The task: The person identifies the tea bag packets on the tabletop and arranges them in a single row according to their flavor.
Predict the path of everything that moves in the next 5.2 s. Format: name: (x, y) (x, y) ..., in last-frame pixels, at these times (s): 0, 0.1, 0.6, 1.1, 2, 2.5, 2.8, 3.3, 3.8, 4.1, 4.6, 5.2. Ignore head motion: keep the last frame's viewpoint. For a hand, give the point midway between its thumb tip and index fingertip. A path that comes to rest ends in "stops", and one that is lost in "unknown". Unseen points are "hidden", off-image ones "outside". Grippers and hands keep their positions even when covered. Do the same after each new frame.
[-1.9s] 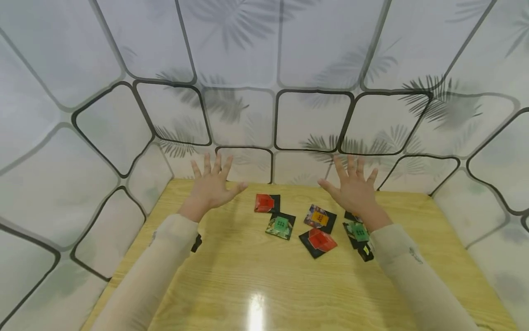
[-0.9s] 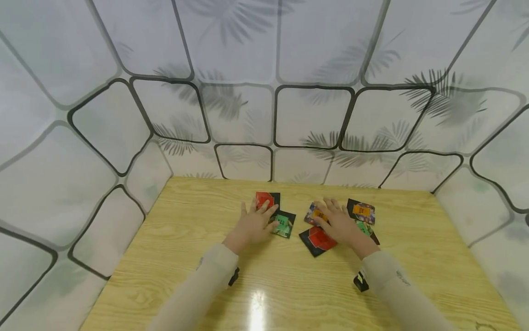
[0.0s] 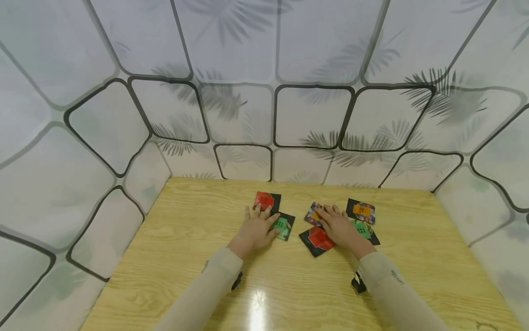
green tea bag packet: (281, 226) (280, 227) (277, 233) (274, 236) (270, 240) (265, 239) (265, 240) (257, 242) (243, 244) stops
left hand: (280, 220) (279, 222) (275, 228) (267, 229) (270, 237) (263, 236) (262, 238) (255, 240) (242, 241) stops

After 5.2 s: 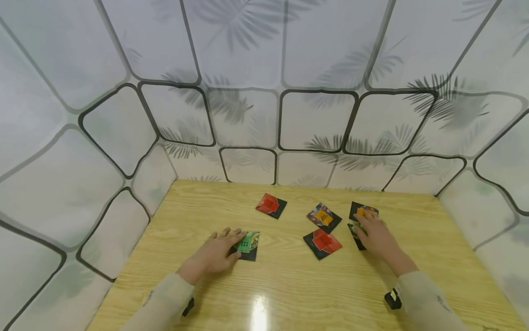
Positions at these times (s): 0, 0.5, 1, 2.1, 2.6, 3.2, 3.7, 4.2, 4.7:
green tea bag packet: (363, 235) (363, 235) (363, 236) (359, 243) (359, 249) (349, 261) (336, 268) (321, 269) (308, 263)
red tea bag packet: (322, 243) (322, 243) (322, 243) (322, 243) (322, 243) (322, 243) (322, 243) (316, 238) (312, 231)
right hand: (353, 221) (361, 229) (353, 235) (355, 240) (355, 247) (344, 259) (333, 262) (319, 265) (306, 258)

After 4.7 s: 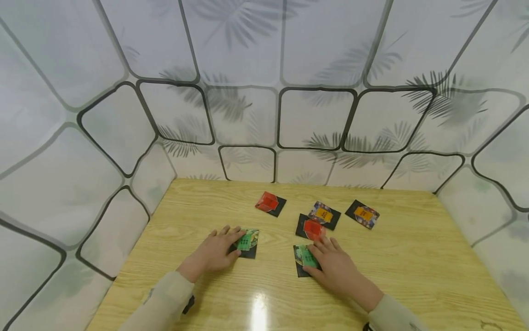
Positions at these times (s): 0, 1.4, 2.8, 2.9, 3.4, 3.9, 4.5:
green tea bag packet: (308, 260) (288, 250) (274, 244) stops
right hand: (305, 256) (290, 247) (275, 242) (275, 242) (274, 242) (294, 225) (313, 222)

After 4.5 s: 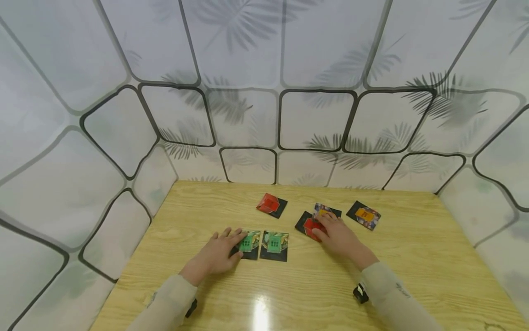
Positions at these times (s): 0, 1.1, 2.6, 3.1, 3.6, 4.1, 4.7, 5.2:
red tea bag packet: (311, 226) (311, 227) (314, 233) (313, 239) (312, 244) (311, 248) (309, 251) (309, 252)
right hand: (314, 223) (314, 224) (312, 230) (311, 235) (310, 240) (308, 243) stops

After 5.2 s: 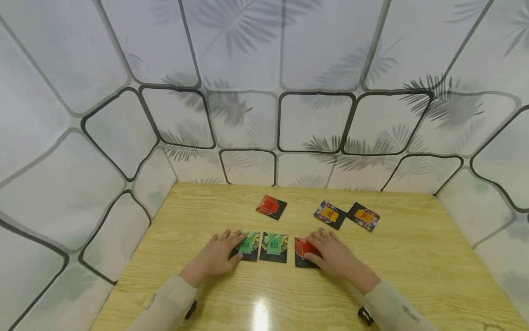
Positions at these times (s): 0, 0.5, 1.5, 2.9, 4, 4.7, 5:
red tea bag packet: (271, 207) (271, 207) (271, 207) (279, 212) (300, 220) (314, 222) (319, 225)
orange and purple tea bag packet: (330, 214) (330, 214) (330, 214) (330, 214) (333, 213) (340, 208) (342, 207)
right hand: (305, 246) (294, 229) (270, 209) (272, 209) (294, 216) (309, 218) (314, 220)

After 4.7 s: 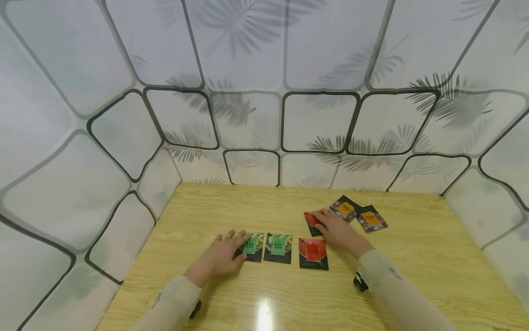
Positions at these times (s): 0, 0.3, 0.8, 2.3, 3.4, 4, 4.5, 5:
red tea bag packet: (318, 222) (324, 225) (331, 229) (340, 237) (342, 245) (344, 251) (343, 254) (344, 256)
right hand: (313, 218) (318, 220) (326, 224) (333, 232) (336, 240) (337, 246) stops

